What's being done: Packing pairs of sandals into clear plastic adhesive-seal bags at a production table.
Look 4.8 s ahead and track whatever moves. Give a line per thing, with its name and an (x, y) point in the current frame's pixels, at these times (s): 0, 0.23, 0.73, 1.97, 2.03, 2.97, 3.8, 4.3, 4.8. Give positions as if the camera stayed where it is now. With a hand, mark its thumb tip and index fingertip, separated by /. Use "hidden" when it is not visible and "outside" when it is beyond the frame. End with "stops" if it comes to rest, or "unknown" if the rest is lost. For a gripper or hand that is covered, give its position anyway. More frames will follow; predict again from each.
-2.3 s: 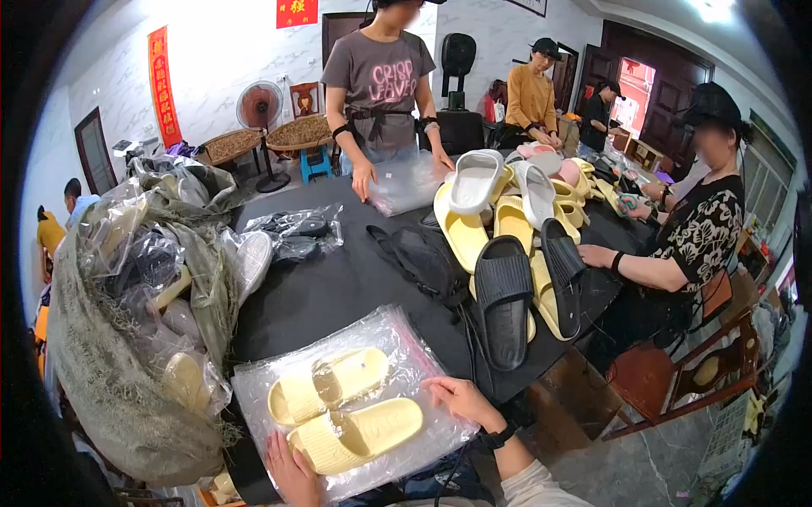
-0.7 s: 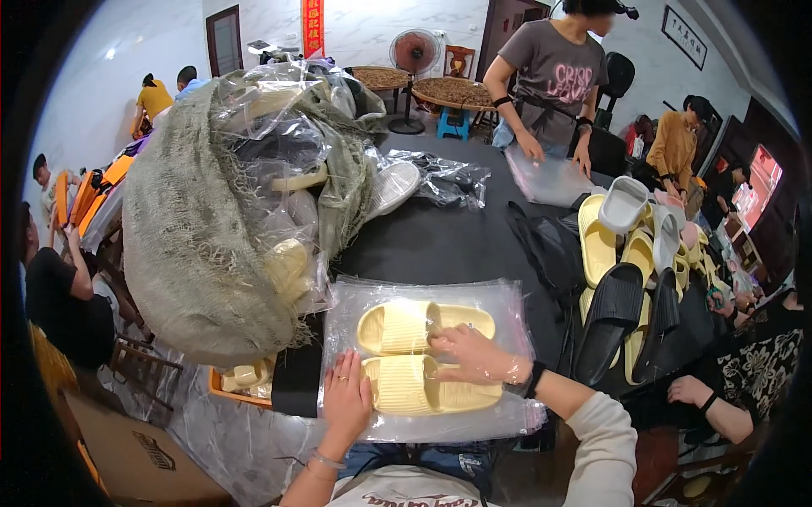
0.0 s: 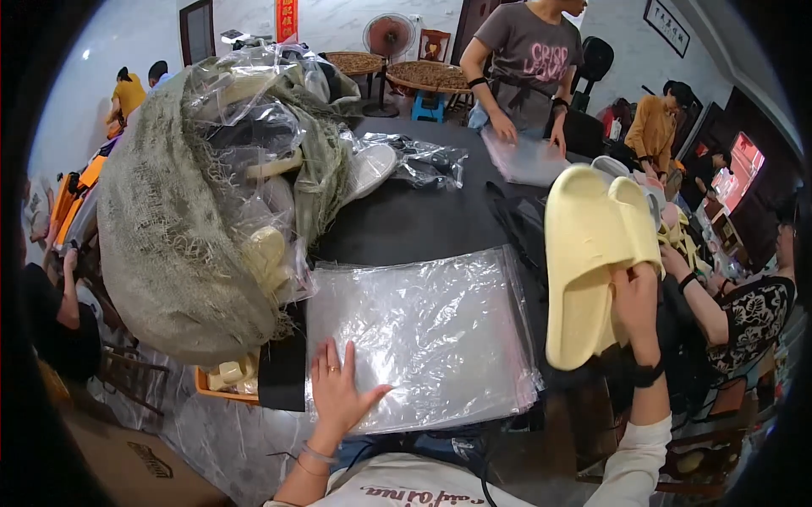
pair of yellow slide sandals: (601, 260) (411, 347) (472, 333) (602, 224) (627, 198) (631, 207) stops
green woven sack: (216, 200) (216, 200) (216, 200) (216, 200) (216, 200) (216, 200) (216, 200) (234, 187) (244, 173)
left hand: (388, 387)/(348, 346) (380, 387)/(353, 352) (373, 376)/(349, 346) (340, 297)/(322, 277) (338, 298)/(320, 277) (342, 295)/(314, 273) (262, 254)/(245, 221) (229, 190)/(231, 187) (265, 223)/(253, 175)
right hand: (602, 275)/(602, 270) (439, 367)/(433, 347) (471, 324)/(487, 333) (619, 216)/(622, 228) (637, 189)/(639, 200) (465, 312)/(454, 308) (459, 312)/(448, 310) (442, 313)/(429, 309) (440, 312)/(426, 309)

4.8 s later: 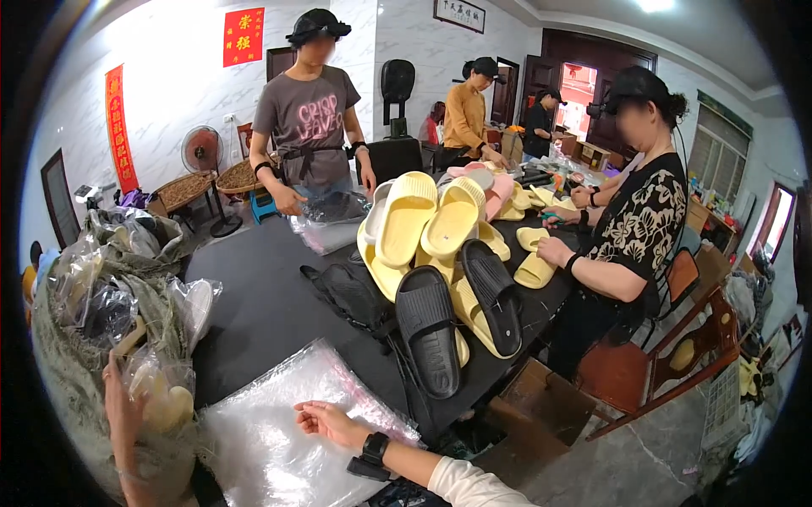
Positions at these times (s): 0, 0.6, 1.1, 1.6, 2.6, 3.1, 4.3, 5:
pair of yellow slide sandals: (162, 401) (162, 401) (162, 401) (162, 401) (162, 401) (155, 416) (242, 399) (269, 387)
clear plastic bag: (162, 394) (162, 394) (162, 394) (162, 394) (162, 394) (154, 408) (245, 378) (281, 364)
green woven sack: (112, 355) (114, 363) (112, 367) (112, 366) (105, 381) (91, 394) (91, 394) (108, 386)
left hand: (139, 392)/(113, 357) (137, 447)/(108, 412) (189, 498)/(165, 481) (192, 487)/(184, 481) (199, 500)/(195, 481) (130, 393)/(118, 377) (224, 263)/(229, 280) (202, 503)/(192, 502)
right hand: (306, 406)/(294, 408) (308, 405)/(296, 407) (310, 405)/(299, 408) (308, 406)/(297, 409) (319, 403)/(309, 405) (318, 399)/(309, 402) (314, 420)/(306, 403) (313, 398)/(306, 408)

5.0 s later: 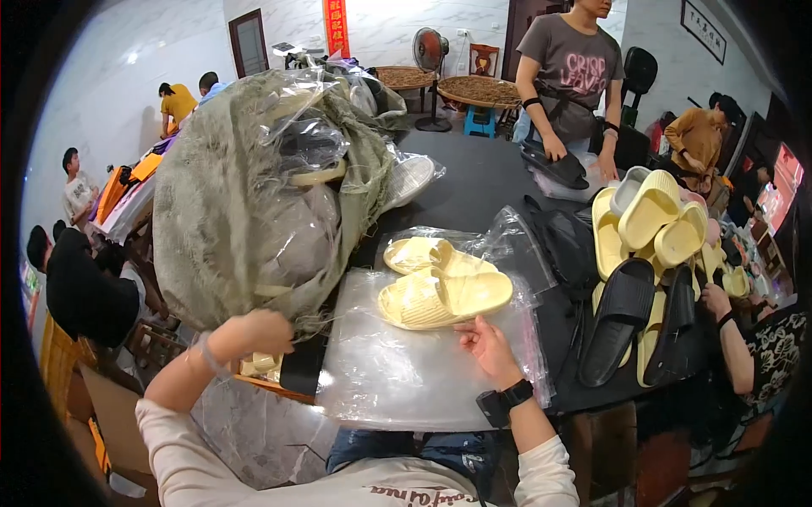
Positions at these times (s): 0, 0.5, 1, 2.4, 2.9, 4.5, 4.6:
left hand: (287, 349)/(276, 342) (216, 401)/(212, 388) (210, 312)/(197, 296) (173, 306)/(177, 297) (246, 325)/(234, 306) (391, 377)/(379, 344) (391, 377)/(378, 344)
right hand: (481, 317)/(466, 322) (483, 320)/(469, 322) (487, 319)/(475, 322) (486, 321)/(474, 324) (482, 323)/(468, 326) (491, 293)/(483, 295) (494, 297)/(486, 299)

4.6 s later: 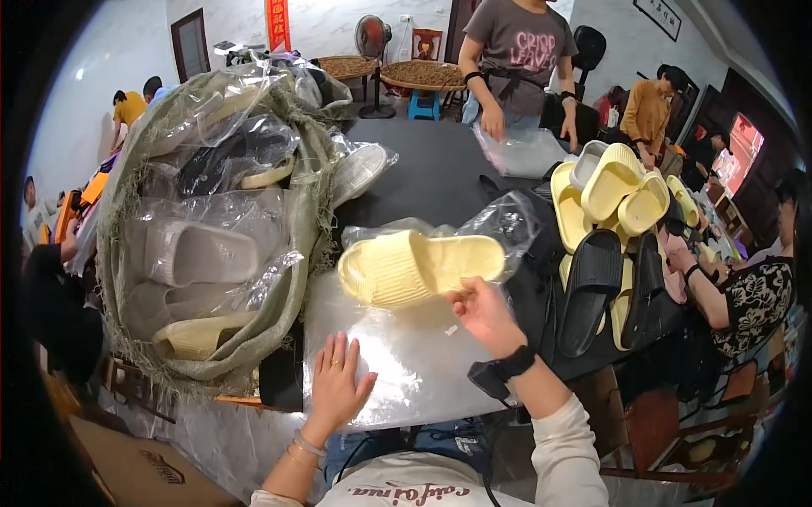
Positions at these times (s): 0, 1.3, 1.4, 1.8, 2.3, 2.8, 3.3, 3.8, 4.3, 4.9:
pair of yellow slide sandals: (419, 267) (405, 350) (406, 343) (418, 337) (418, 337) (418, 337) (418, 337) (418, 337) (418, 337) (399, 336)
clear plastic bag: (441, 253) (426, 337) (428, 328) (438, 307) (439, 314) (436, 322) (436, 322) (433, 325) (435, 325) (418, 335)
left hand: (373, 376)/(355, 344) (321, 305)/(315, 305) (317, 303)/(312, 303) (328, 345)/(316, 323) (332, 371)/(309, 348) (341, 403)/(327, 387) (331, 396)/(313, 365) (348, 366)/(334, 343) (352, 370)/(340, 345) (355, 370)/(340, 346)
right hand: (466, 281)/(458, 284) (504, 254)/(495, 263) (524, 255)/(513, 258) (626, 331)/(625, 306) (508, 375)/(502, 376) (428, 406)/(431, 384) (433, 405)/(439, 377) (521, 365)/(551, 344) (540, 362)/(529, 347) (422, 360)/(418, 324)

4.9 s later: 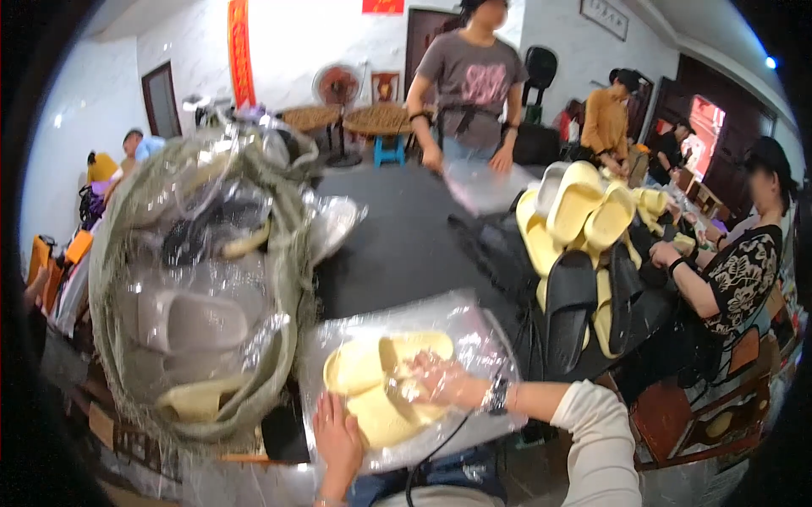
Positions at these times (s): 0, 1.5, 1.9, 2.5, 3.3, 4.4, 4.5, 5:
pair of yellow slide sandals: (388, 382) (662, 316) (385, 410) (469, 379) (469, 381) (411, 377) (416, 376) (443, 350)
clear plastic bag: (406, 378) (435, 364) (423, 374) (423, 374) (394, 384) (412, 381) stops
left hand: (351, 418)/(334, 397) (366, 418)/(343, 390) (398, 430)/(386, 399) (409, 425)/(389, 390) (334, 335)/(332, 334) (364, 411)/(347, 382) (361, 423)/(338, 394) (353, 419)/(320, 392)
right hand: (414, 400)/(404, 368) (565, 354)/(555, 344) (406, 405)/(396, 400) (471, 372)/(486, 371) (469, 372)/(483, 370) (418, 380)/(420, 381) (424, 375)/(423, 375) (440, 352)/(447, 356)

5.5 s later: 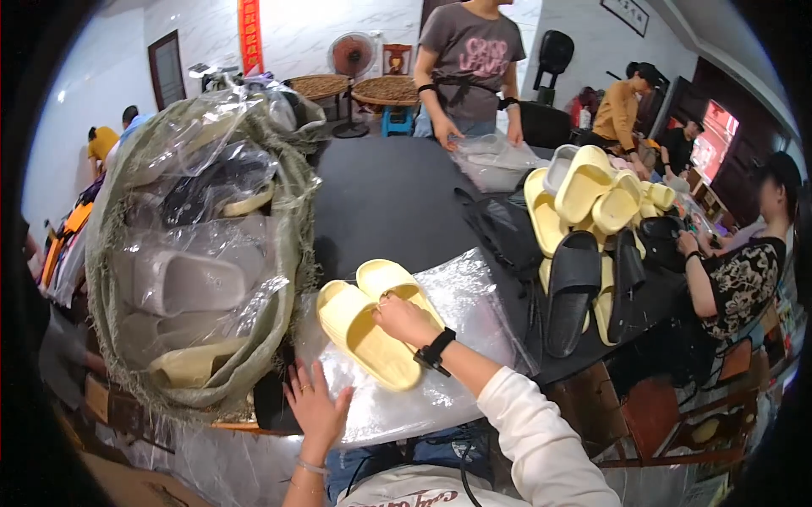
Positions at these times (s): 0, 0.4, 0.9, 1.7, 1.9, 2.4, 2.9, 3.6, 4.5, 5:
pair of yellow slide sandals: (381, 322) (469, 273) (423, 361) (486, 240) stops
clear plastic bag: (409, 347) (409, 347) (409, 347) (405, 358) (409, 355) (407, 361) (406, 357) (350, 338) (391, 264) (392, 316)
stack of clear plastic bags: (410, 351) (410, 351) (410, 351) (405, 362) (409, 359) (405, 365) (404, 361) (349, 342) (390, 273) (392, 326)
left hand: (350, 391)/(314, 364) (351, 386)/(315, 360) (347, 388)/(313, 361) (321, 378)/(292, 358) (323, 369)/(294, 354) (295, 357)/(277, 359) (315, 362)/(305, 354) (229, 392)/(212, 360) (284, 298)/(281, 297) (299, 326)/(296, 320)
right hand: (376, 315)/(385, 312) (448, 263)/(453, 266) (423, 354)/(427, 350) (468, 337)/(486, 315) (479, 345)/(502, 320) (482, 338)/(500, 321) (477, 340)/(498, 335) (469, 327)/(461, 305) (491, 279)/(491, 266) (455, 304)/(471, 282)

